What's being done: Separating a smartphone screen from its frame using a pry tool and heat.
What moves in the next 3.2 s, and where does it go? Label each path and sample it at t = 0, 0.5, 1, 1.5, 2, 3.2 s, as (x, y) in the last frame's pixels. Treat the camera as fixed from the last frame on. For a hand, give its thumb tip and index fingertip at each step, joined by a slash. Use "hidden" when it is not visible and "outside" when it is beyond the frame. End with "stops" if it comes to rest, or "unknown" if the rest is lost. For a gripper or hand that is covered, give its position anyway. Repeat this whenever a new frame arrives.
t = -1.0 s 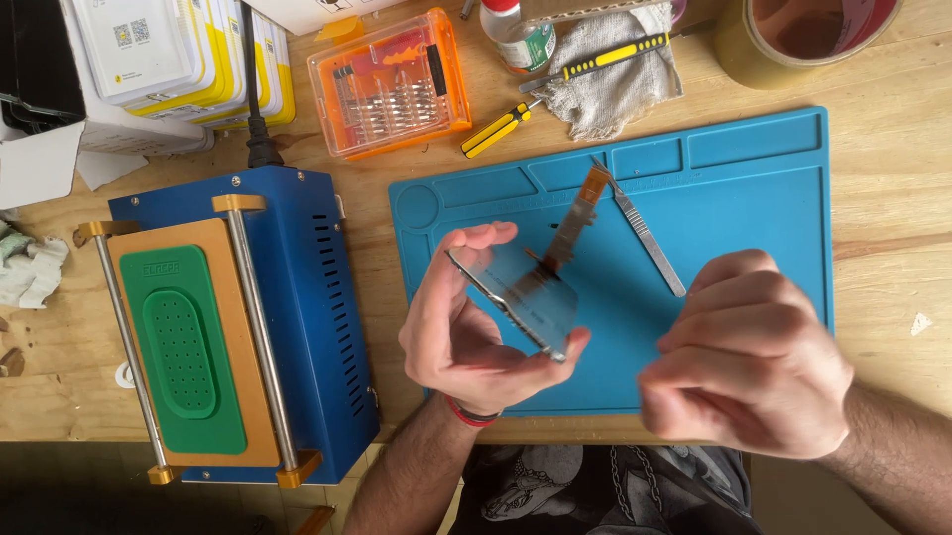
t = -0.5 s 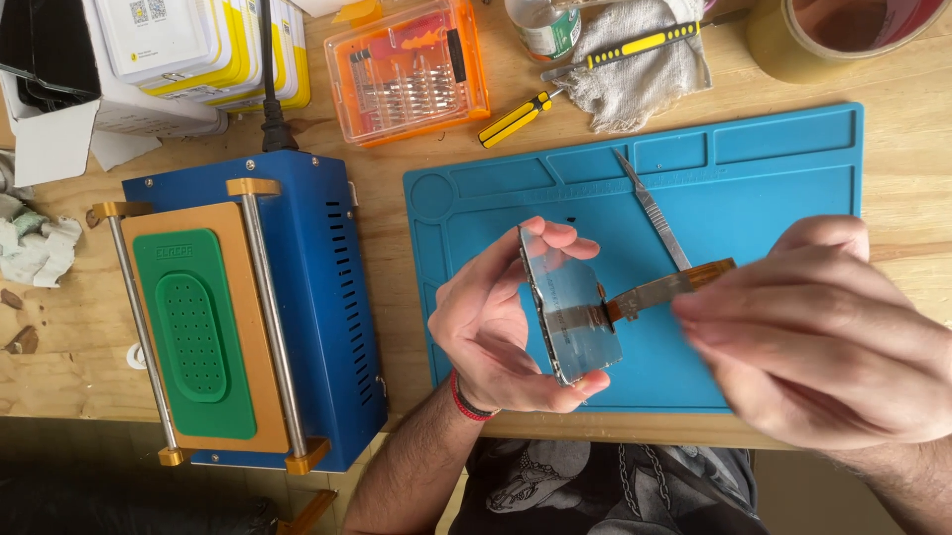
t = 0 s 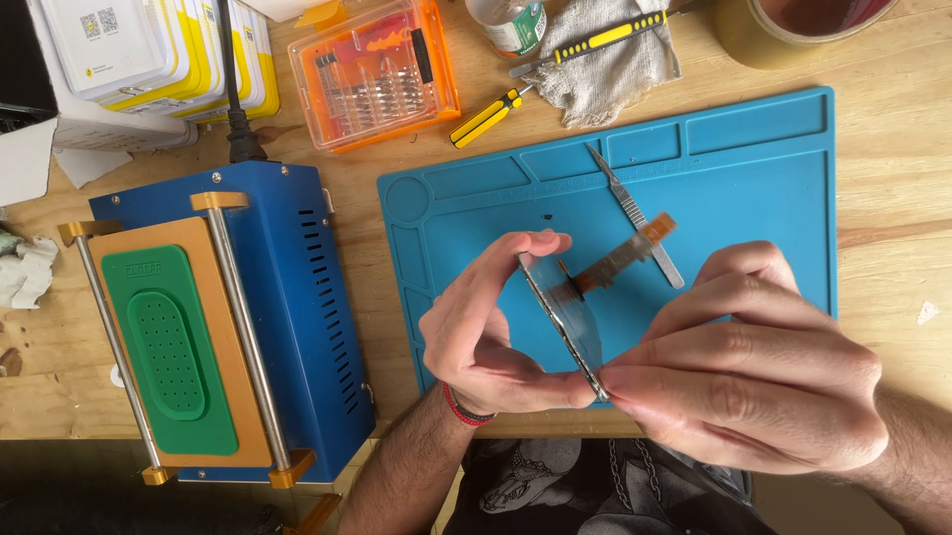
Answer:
smartphone screen with flex cable: (565, 322) (563, 305) (495, 303) (522, 321) (480, 302) (431, 277)
left hand: (605, 389)/(521, 253) (617, 318)/(485, 256) (502, 354)/(474, 219) (525, 396)/(514, 233) (397, 271)/(525, 193) (349, 290)/(420, 192)
right hand: (619, 385)/(618, 371) (629, 357)/(646, 348) (815, 310)/(787, 323) (694, 203)/(703, 162) (621, 274)/(615, 243) (577, 329)/(549, 289)

